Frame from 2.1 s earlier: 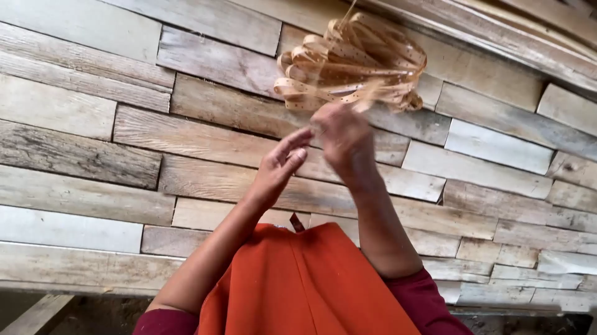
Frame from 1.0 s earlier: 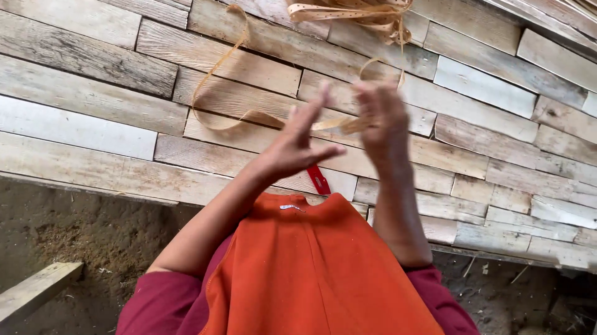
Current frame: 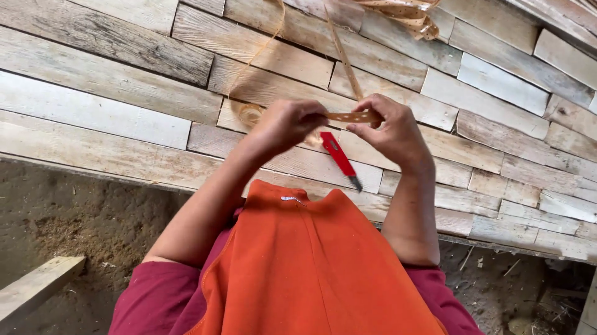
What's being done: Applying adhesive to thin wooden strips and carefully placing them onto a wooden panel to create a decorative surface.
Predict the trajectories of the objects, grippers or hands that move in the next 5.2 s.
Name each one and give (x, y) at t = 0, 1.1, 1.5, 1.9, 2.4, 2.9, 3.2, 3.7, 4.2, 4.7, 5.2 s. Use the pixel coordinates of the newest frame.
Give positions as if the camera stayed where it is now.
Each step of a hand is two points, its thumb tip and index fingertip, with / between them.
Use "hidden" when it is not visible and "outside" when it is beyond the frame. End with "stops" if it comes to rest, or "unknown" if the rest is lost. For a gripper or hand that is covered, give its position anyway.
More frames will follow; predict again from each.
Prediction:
clear plastic cup with yellow sponge: hidden hidden hidden hidden outside outside outside (40, 11) (47, 38) stops
strip of perforated brown tape: (312, 130) (278, 141) (214, 121) (65, 61) outside outside outside (57, 96) (46, 122) (22, 67) (1, 35)
left hand: (323, 124)/(328, 117) (244, 106)/(249, 91) (213, 54)/(220, 55) outside outside outside outside (84, 43)/(94, 64) (24, 47)/(57, 79) (32, 100)/(49, 107) (33, 92)/(51, 60)
right hand: (345, 128)/(353, 112) (480, 99)/(457, 93) (423, 77)/(425, 76) outside outside outside outside (83, 54)/(73, 43) (58, 43)/(57, 55) outside outside

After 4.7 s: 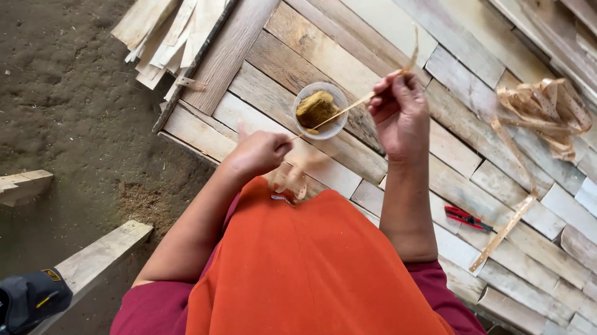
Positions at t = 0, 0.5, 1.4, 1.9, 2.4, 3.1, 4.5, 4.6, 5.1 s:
strip of perforated brown tape: (312, 132) (324, 115) (310, 118) (305, 126) (291, 131) (294, 140) (291, 137) (292, 135) (349, 171)
left hand: (291, 148)/(291, 151) (295, 143)/(317, 123) (304, 125)/(302, 142) (300, 133)/(301, 148) (319, 182)/(305, 201) (304, 189)/(310, 193) (300, 101)/(306, 104) (303, 95)/(311, 97) (339, 120)/(361, 96)
right hand: (399, 75)/(395, 78) (412, 63)/(407, 45) (327, 140)/(305, 114) (331, 140)/(308, 110) (327, 140)/(308, 110) (305, 137)/(304, 126) (289, 135)/(287, 129) (311, 140)/(296, 130) (357, 142)/(356, 140)

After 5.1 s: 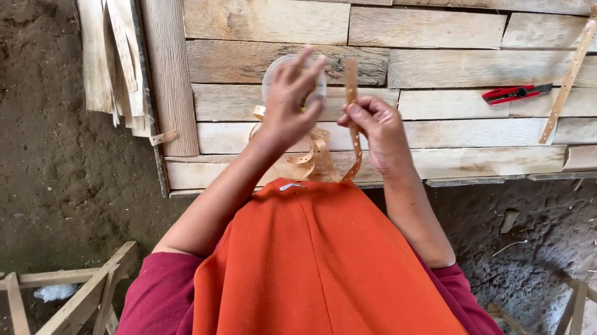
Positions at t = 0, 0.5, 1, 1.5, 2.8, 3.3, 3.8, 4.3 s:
clear plastic cup with yellow sponge: (293, 82) (314, 61) (327, 50) stops
strip of perforated brown tape: (355, 144) (379, 107) (151, 36) outside outside outside outside outside
left hand: (318, 96)/(325, 58) (297, 73)/(279, 56) (222, 52)/(223, 25) outside outside outside outside outside
right hand: (348, 110)/(346, 109) (430, 24)/(429, 30) outside outside outside outside outside outside

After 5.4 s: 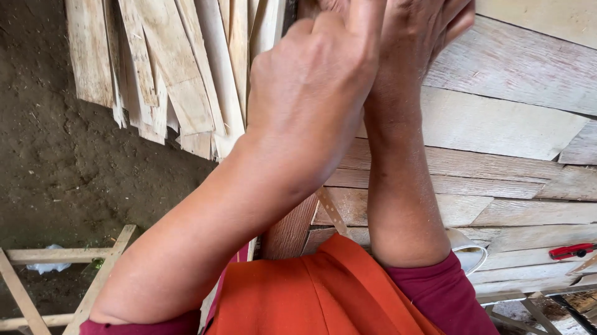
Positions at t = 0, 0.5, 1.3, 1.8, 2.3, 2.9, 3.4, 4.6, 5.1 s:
strip of perforated brown tape: (328, 207) (325, 211) outside outside outside (335, 317) (338, 312) outside outside
left hand: (318, 58)/(354, 10) (310, 81)/outside outside outside outside outside/(270, 322) (276, 332)/(276, 307) outside/(279, 329) outside/(275, 326)

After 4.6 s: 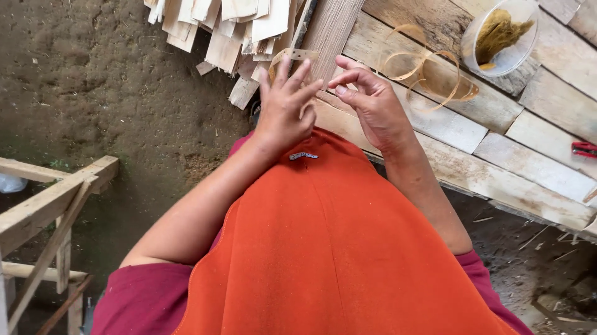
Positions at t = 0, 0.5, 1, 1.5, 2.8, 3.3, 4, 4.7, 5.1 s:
strip of perforated brown tape: (406, 67) (406, 74) (384, 68) (382, 57) (422, 74) (424, 77) (421, 70) (515, 58) (515, 46)
left hand: (312, 111)/(326, 83) (347, 110)/(324, 71) (319, 122)/(286, 82) (320, 120)/(293, 100) (346, 95)/(311, 74) (341, 98)/(315, 70) (308, 106)/(295, 85) (466, 92)/(455, 105) (475, 65)/(463, 87)
right hand: (335, 93)/(334, 85) (344, 69)/(342, 54) (330, 102)/(334, 103) (324, 81)/(330, 80) (348, 39)/(353, 47) (344, 78)/(345, 66) (324, 64)/(337, 41) outside (595, 37)/outside

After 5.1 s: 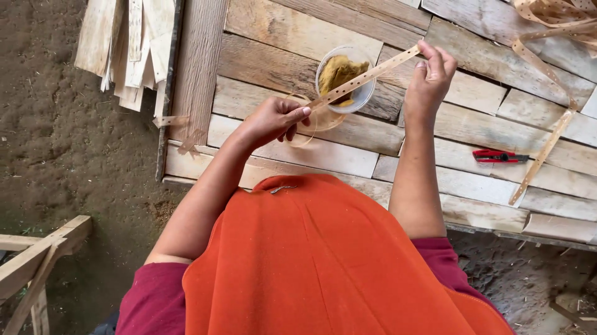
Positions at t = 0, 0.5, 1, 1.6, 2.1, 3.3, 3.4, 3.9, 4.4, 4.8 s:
strip of perforated brown tape: (350, 86) (343, 78) (335, 82) (343, 91) (385, 69) (354, 79) (350, 67) (343, 78) (367, 80) (350, 69)
left hand: (310, 109)/(308, 128) (321, 95)/(319, 112) (320, 95)/(320, 114) (345, 96)/(344, 126) (340, 107)/(338, 123) (336, 106)/(333, 125) (335, 105)/(334, 124) (350, 139)/(324, 160) (352, 138)/(341, 162) (358, 96)/(359, 112)
right hand: (424, 66)/(420, 45) (324, 108)/(323, 77) (328, 118)/(321, 78) (342, 110)/(340, 80) (456, 21)/(449, 18) (327, 89)/(388, 33) (327, 89)/(387, 33) (329, 87)/(387, 31) (385, 26)/(389, 31) (354, 76)/(363, 70)

